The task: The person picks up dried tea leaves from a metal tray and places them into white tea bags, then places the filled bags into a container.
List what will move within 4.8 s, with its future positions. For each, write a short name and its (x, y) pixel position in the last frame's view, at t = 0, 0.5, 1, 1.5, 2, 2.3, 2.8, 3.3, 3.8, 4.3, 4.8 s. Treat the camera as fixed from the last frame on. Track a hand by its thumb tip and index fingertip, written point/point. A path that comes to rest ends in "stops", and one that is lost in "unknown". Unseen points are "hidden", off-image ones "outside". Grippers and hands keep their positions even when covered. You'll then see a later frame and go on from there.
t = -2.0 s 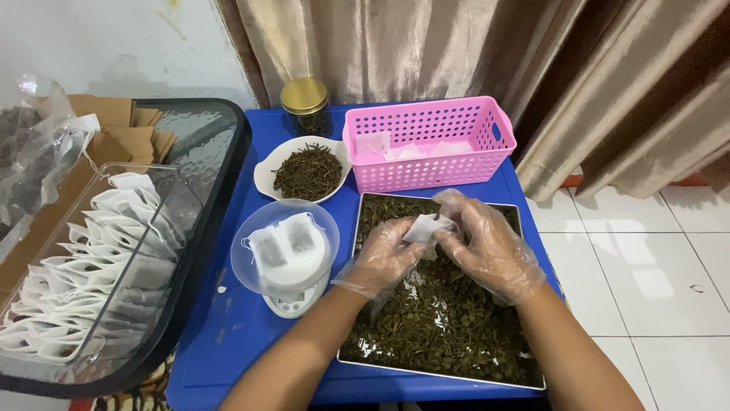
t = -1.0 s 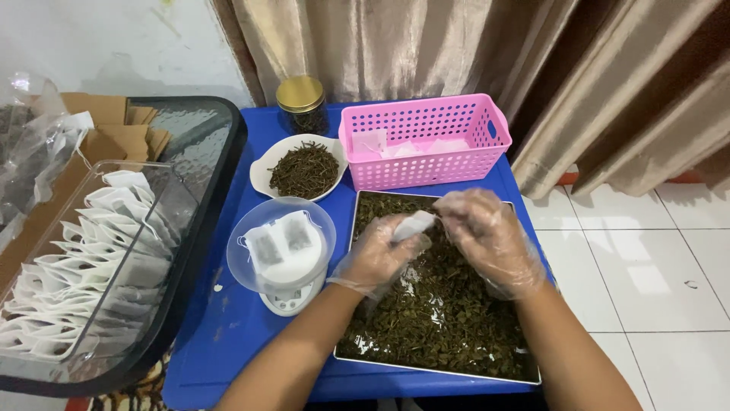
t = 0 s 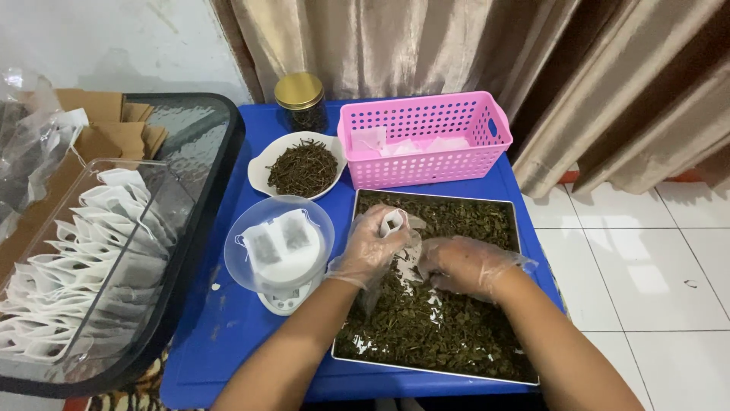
white tea bag: (392, 223) (405, 236) (407, 240) (407, 243) (411, 243) (408, 247) (409, 240) (409, 248) (411, 242) (403, 244) (404, 226)
left hand: (409, 233)/(406, 228) (419, 242)/(417, 238) (421, 251)/(415, 243) (427, 252)/(419, 247) (431, 253)/(421, 246) (426, 253)/(423, 248) (431, 250)/(423, 252) (432, 247)/(419, 264) (433, 259)/(424, 263) (412, 250)/(408, 264) (429, 244)/(429, 232)
right hand: (430, 280)/(418, 273) (443, 228)/(433, 218) (429, 237)/(424, 225) (424, 240)/(423, 228) (436, 241)/(415, 232) (432, 242)/(420, 235) (434, 235)/(415, 226) (424, 245)/(418, 237) (437, 230)/(423, 222) (437, 248)/(412, 237) (421, 239)/(411, 215)

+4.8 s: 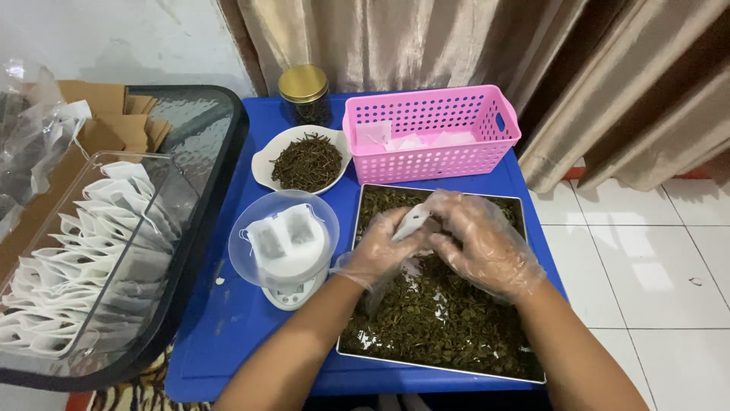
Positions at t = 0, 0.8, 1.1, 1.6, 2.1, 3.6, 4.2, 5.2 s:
white tea bag: (411, 223) (403, 224) (415, 241) (414, 243) stops
left hand: (436, 242)/(436, 229) (420, 228)/(416, 223) (428, 251)/(424, 239) (434, 250)/(425, 241) (441, 253)/(435, 241) (442, 270)/(433, 263) (444, 264)/(432, 259) (437, 269)/(428, 261)
right hand: (429, 236)/(418, 211) (432, 267)/(426, 268) (435, 240)/(433, 231) (433, 238)/(425, 225) (435, 239)/(422, 221) (430, 240)/(429, 231) (428, 243)/(419, 235) (435, 237)/(437, 229)

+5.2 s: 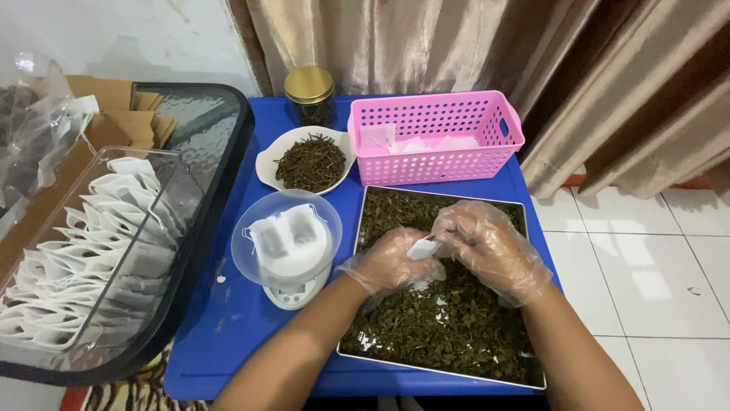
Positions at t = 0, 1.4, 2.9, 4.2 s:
white tea bag: (422, 248) (412, 238) (279, 241) (270, 244)
left hand: (439, 271)/(431, 264) (428, 261)/(432, 248) (243, 295)/(247, 282) (244, 309)/(246, 289)
right hand: (439, 240)/(441, 232) (416, 240)/(421, 234) (288, 224)/(294, 221) (284, 256)/(286, 243)

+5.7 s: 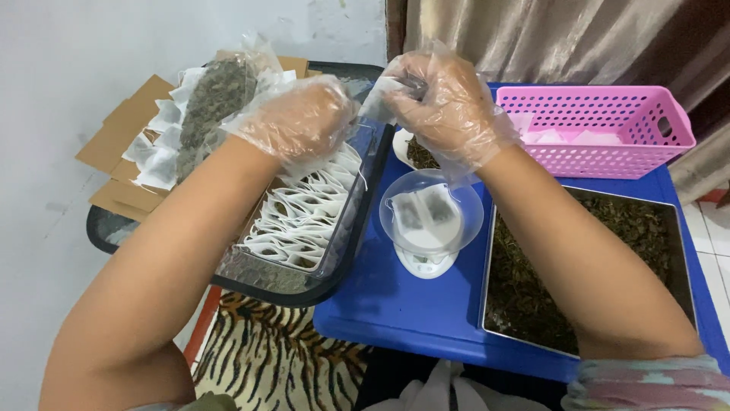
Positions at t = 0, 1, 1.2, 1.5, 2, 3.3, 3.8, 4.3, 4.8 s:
white tea bag: (382, 98) (347, 120) (337, 139) hidden hidden hidden hidden hidden hidden
filled white tea bag: (408, 212) (408, 212) (408, 212) (408, 212) (408, 212) (410, 211) (413, 212) (426, 171) (349, 127)
left hand: (349, 117)/(344, 124) (336, 144)/(301, 158) (328, 141)/(305, 162) (334, 118)/(329, 127) (330, 148)/(317, 146) (378, 224)/(349, 173) (381, 193)/(344, 170) (384, 202)/(331, 186) (367, 196)/(337, 180)
right hand: (392, 91)/(391, 100) (347, 116)/(354, 117) (353, 144)/(361, 153) (337, 170)/(359, 169) (337, 171)/(363, 172) (403, 215)/(419, 200) (403, 213)/(414, 202) (422, 160)/(419, 154) (352, 115)/(363, 114)

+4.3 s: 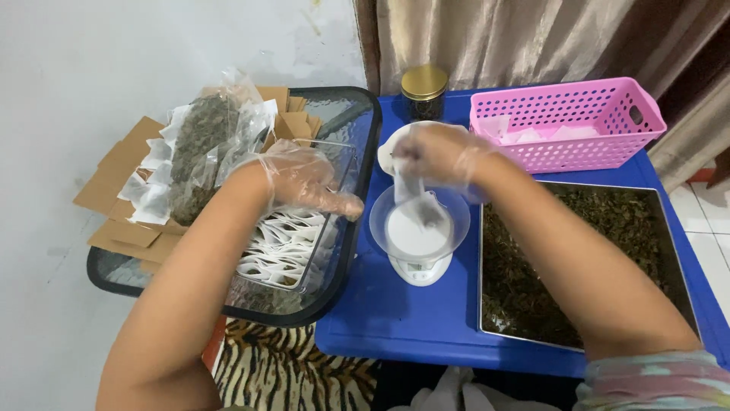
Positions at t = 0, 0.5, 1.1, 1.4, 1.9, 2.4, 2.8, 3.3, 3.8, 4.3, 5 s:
filled white tea bag: (407, 180) (330, 146) hidden hidden hidden hidden hidden hidden hidden hidden hidden
filled white tea bag: (428, 211) (428, 211) (428, 211) (428, 211) (430, 212) (428, 201) (335, 158) (311, 166) (332, 167) (330, 171) (323, 169)
left hand: (364, 214)/(315, 204) (347, 210)/(320, 198) (330, 123)/(328, 155) (318, 154)/(327, 157) (367, 243)/(320, 209) (373, 217)/(323, 209) (376, 207)/(335, 199) (299, 142)/(294, 140) (332, 167)/(312, 176) (308, 191)/(299, 194) (370, 232)/(325, 209)
right hand: (400, 170)/(397, 165) (327, 136)/(337, 133) (319, 164)/(329, 177) (374, 146)/(380, 160) (427, 209)/(434, 211) (420, 193)/(425, 191) (334, 147)/(350, 156) (343, 198)/(350, 176) (348, 167)/(369, 183) (350, 181)/(363, 192) (365, 172)/(360, 175)

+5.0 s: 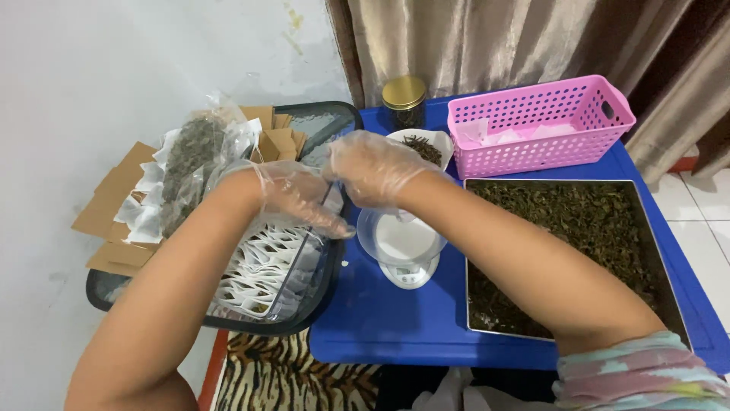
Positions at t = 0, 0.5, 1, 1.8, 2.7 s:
left hand: (348, 235)/(309, 217) (348, 230)/(302, 229) (331, 219)/(298, 227) (362, 177)/(333, 183) (374, 271)/(304, 186)
right hand: (345, 180)/(340, 183) (320, 172)/(332, 175) (343, 177)/(333, 184) (492, 205)/(468, 203) (595, 296)/(611, 250)

